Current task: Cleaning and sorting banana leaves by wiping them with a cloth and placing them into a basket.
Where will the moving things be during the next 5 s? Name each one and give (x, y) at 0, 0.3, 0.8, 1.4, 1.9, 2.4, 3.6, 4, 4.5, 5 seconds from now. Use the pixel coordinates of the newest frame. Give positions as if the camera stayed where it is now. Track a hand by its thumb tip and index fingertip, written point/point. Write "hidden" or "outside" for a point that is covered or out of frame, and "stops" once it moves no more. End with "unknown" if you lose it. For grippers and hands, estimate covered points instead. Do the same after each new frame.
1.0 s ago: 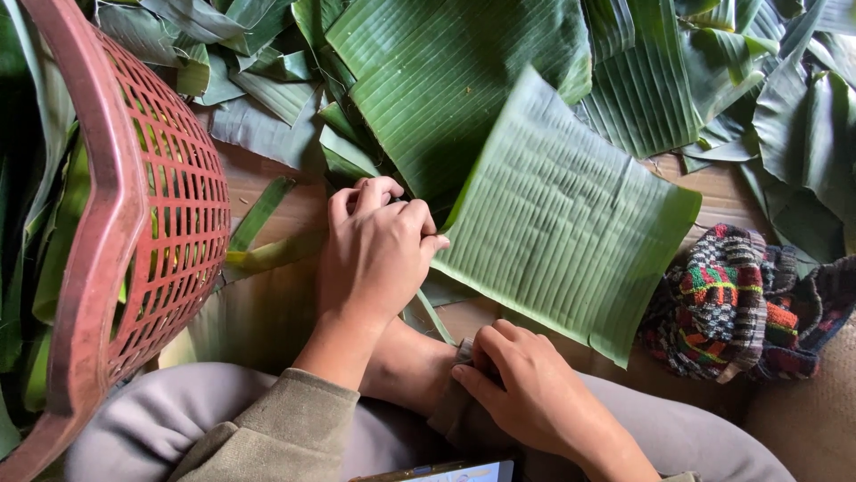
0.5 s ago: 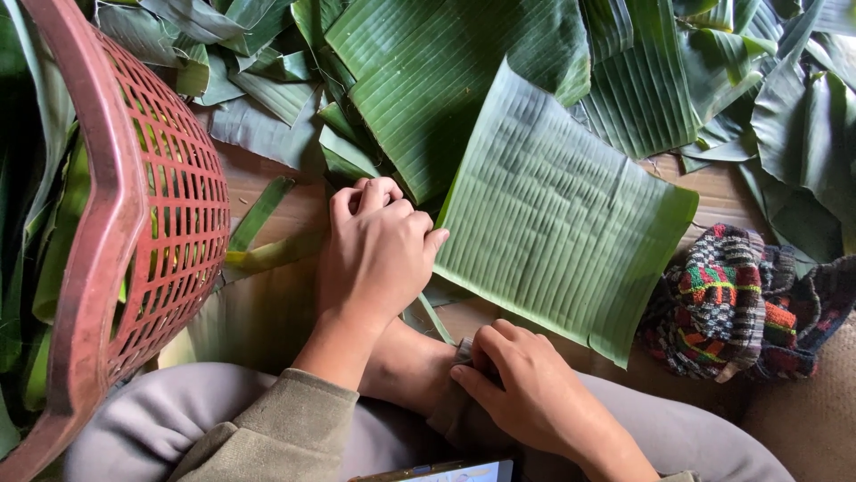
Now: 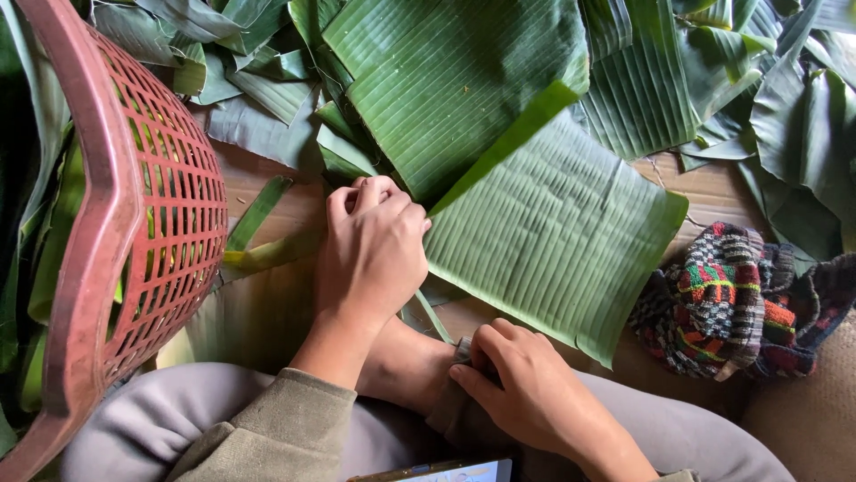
square-cut banana leaf sheet: (555, 225) (558, 224) (559, 221) (559, 207) (534, 196) (558, 216) (525, 213) (525, 197) (531, 214) (527, 202)
left hand: (421, 216)/(417, 225) (432, 220)/(419, 230) (444, 224)/(423, 233) (441, 215)/(419, 217) (408, 190)/(409, 169) (441, 217)/(430, 201) (407, 220)/(417, 199) (414, 207)/(410, 171) (413, 222)/(425, 205) (409, 217)/(412, 187)

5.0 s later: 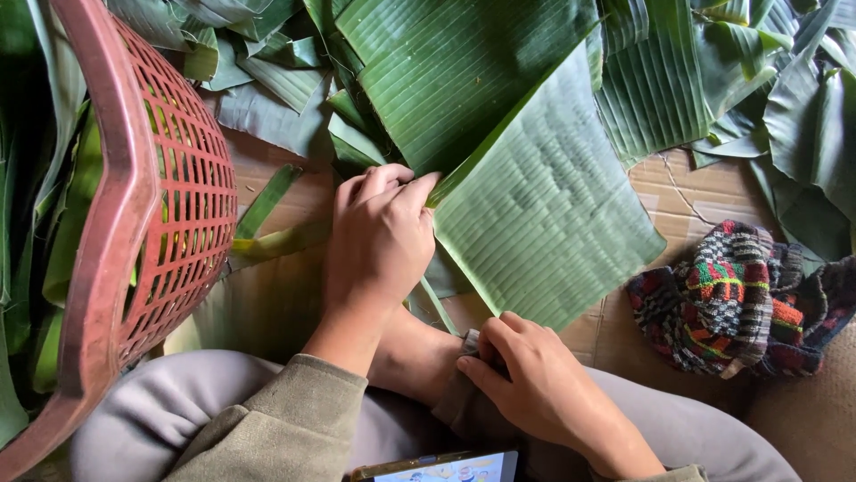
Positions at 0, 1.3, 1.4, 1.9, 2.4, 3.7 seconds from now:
left hand: (424, 207)/(429, 177) (433, 195)/(432, 201) (434, 194)/(430, 209) (435, 196)/(431, 212) (433, 201)/(433, 209) (434, 191)/(437, 177)

